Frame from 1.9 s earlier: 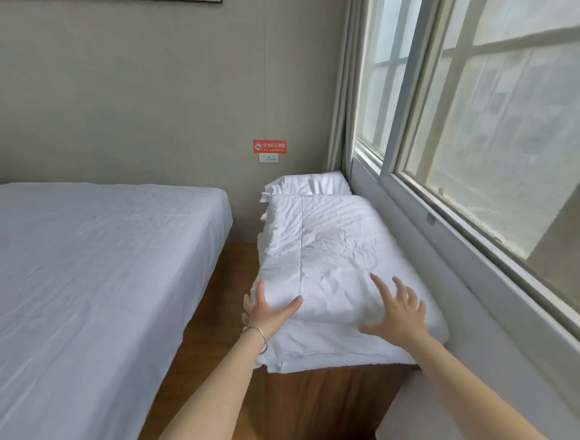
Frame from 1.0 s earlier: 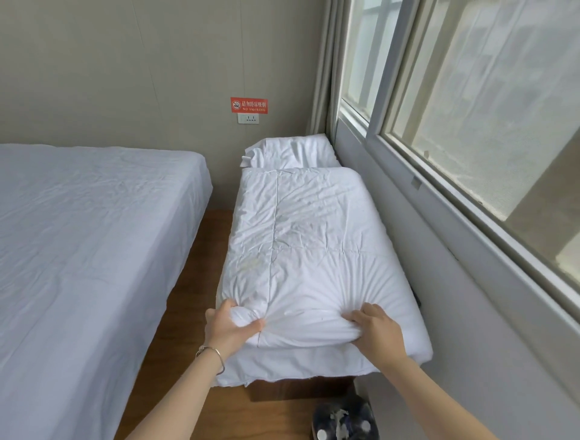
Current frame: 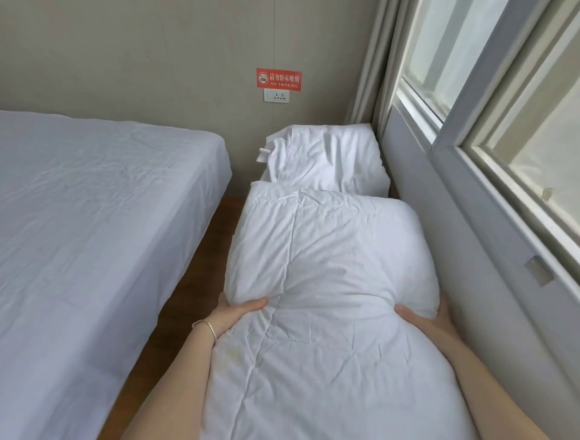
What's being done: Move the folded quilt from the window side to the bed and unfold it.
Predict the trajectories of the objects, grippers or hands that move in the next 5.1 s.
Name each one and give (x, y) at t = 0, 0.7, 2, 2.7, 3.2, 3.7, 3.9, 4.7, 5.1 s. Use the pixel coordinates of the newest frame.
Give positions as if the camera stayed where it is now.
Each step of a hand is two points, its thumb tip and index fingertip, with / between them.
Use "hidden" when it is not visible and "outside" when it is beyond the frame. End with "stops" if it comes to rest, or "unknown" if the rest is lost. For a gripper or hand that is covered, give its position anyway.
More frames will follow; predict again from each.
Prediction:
white quilt: (333, 327) (322, 332) hidden outside outside outside outside outside outside
left hand: (267, 297)/(235, 290) (267, 315)/(238, 291) unknown
right hand: (398, 311)/(431, 287) (374, 317)/(428, 274) unknown

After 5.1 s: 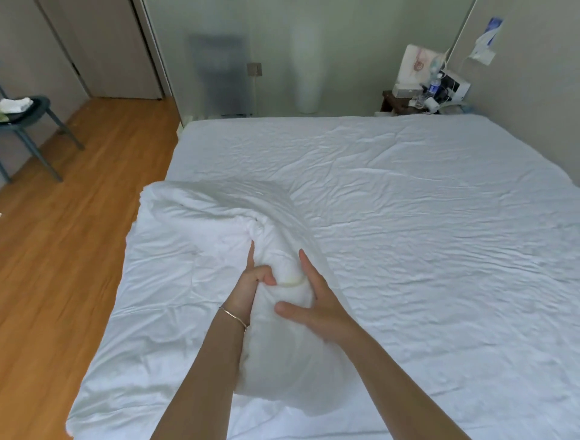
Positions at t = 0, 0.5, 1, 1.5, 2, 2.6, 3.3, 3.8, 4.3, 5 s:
white quilt: (236, 295) (299, 290) (279, 303) (279, 303) (298, 291) (296, 283) stops
left hand: (275, 284)/(272, 238) (477, 261)/(452, 238) (402, 266)/(410, 233) (323, 256)/(347, 218) (385, 193)/(387, 202) (424, 339)/(412, 306) (258, 427)/(264, 383) outside outside (94, 372)/(131, 353)
right hand: (274, 307)/(299, 250) (468, 259)/(464, 248) (432, 265)/(425, 246) (382, 244)/(382, 218) (409, 231)/(398, 223) (474, 316)/(461, 286) (335, 412)/(337, 368) outside/(208, 436) (119, 431)/(170, 421) (132, 391)/outside

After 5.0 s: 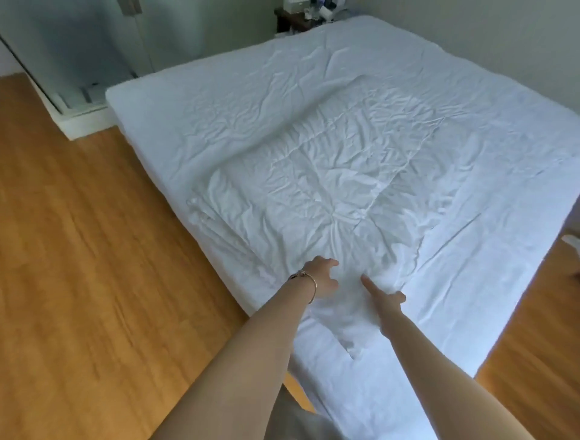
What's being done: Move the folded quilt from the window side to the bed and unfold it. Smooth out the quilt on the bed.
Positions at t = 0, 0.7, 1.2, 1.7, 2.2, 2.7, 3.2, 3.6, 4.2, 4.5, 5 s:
white quilt: (344, 195) (336, 192) (340, 198) (335, 193) (295, 157) (254, 135) (256, 135) (262, 142) stops
left hand: (334, 280)/(336, 260) (317, 242)/(329, 239) (313, 179)/(331, 153) (264, 137)/(291, 114) (191, 83)/(210, 84) (156, 65)/(176, 58) (136, 71)/(152, 78) (145, 59)/(152, 69) (178, 46)/(183, 52) (203, 44)/(206, 49) (259, 45)/(270, 51)
right hand: (362, 277)/(391, 294) (353, 252)/(370, 265) (279, 194)/(308, 182) (239, 152)/(278, 144) (168, 92)/(198, 82) (137, 75)/(162, 68) (111, 80)/(141, 84) (142, 66)/(154, 75) (173, 43)/(177, 49) (197, 45)/(202, 51) (246, 50)/(252, 59)

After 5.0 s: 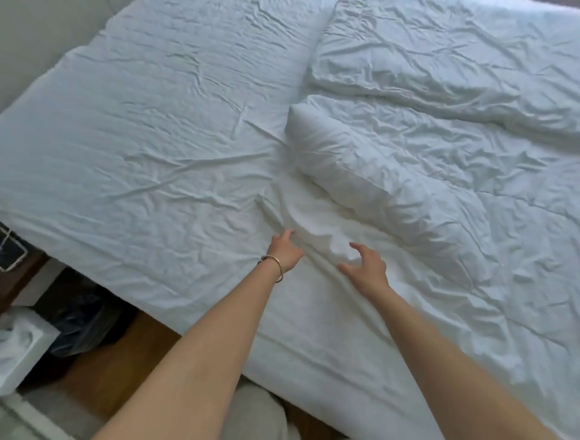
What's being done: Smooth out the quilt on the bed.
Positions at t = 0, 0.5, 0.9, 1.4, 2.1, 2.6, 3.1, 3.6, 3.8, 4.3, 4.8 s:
white quilt: (453, 172) (426, 182) (398, 188) (423, 221) (432, 238) (420, 290) (390, 206) stops
left hand: (302, 250)/(294, 232) (297, 205)/(281, 188) (232, 279)/(239, 264) (311, 369)/(333, 318) (357, 308)/(346, 299) (302, 398)/(297, 391) (292, 421)/(298, 401) outside outside outside outside
right hand: (340, 264)/(350, 244) (340, 255)/(331, 216) (302, 305)/(296, 276) (394, 389)/(412, 331) (493, 381)/(486, 367) outside outside outside outside outside outside

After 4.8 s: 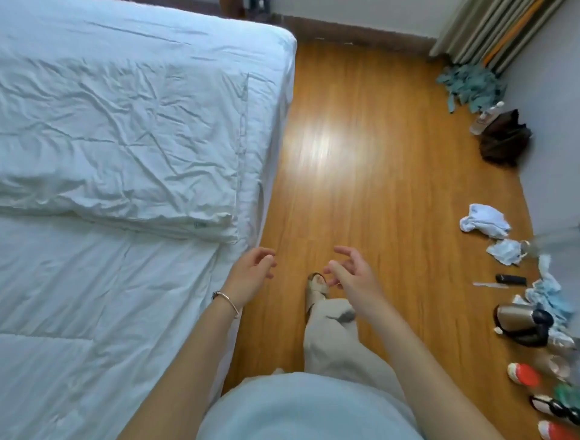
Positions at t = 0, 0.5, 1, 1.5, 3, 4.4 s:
white quilt: (113, 222) (113, 222) (113, 222) (88, 222) (160, 109) (156, 100)
left hand: (270, 255)/(276, 253) (223, 162)/(212, 162) (185, 168)/(152, 218) (173, 69)/(140, 80) (252, 4)/(252, 20) (241, 58)/(260, 75)
right hand: (330, 262)/(330, 250) (261, 114)/(257, 108) (201, 93)/(188, 91) (212, 55)/(195, 51) outside/(219, 3) (241, 42)/(228, 60)

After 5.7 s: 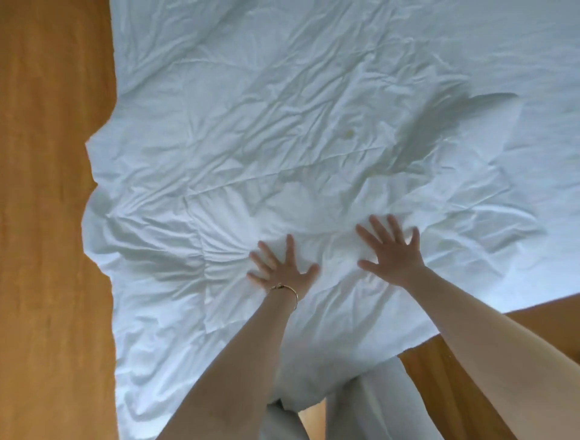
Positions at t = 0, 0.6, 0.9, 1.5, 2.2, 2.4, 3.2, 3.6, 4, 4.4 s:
white quilt: (290, 168) (290, 168) (339, 168) (323, 189) (323, 189) (323, 189) (333, 170) (323, 161) (386, 124) (447, 138)
left hand: (317, 264)/(288, 235) (497, 263)/(482, 206) (510, 275)/(504, 218) (433, 286)/(407, 244) (239, 368)/(203, 339) (191, 361)/(142, 366) (262, 335)/(227, 308) outside outside outside
right hand: (357, 259)/(359, 224) (511, 227)/(547, 189) (548, 286)/(547, 259) (504, 275)/(499, 245) (276, 352)/(262, 326) (272, 361)/(257, 333) (294, 343)/(294, 309) (558, 285)/outside outside outside

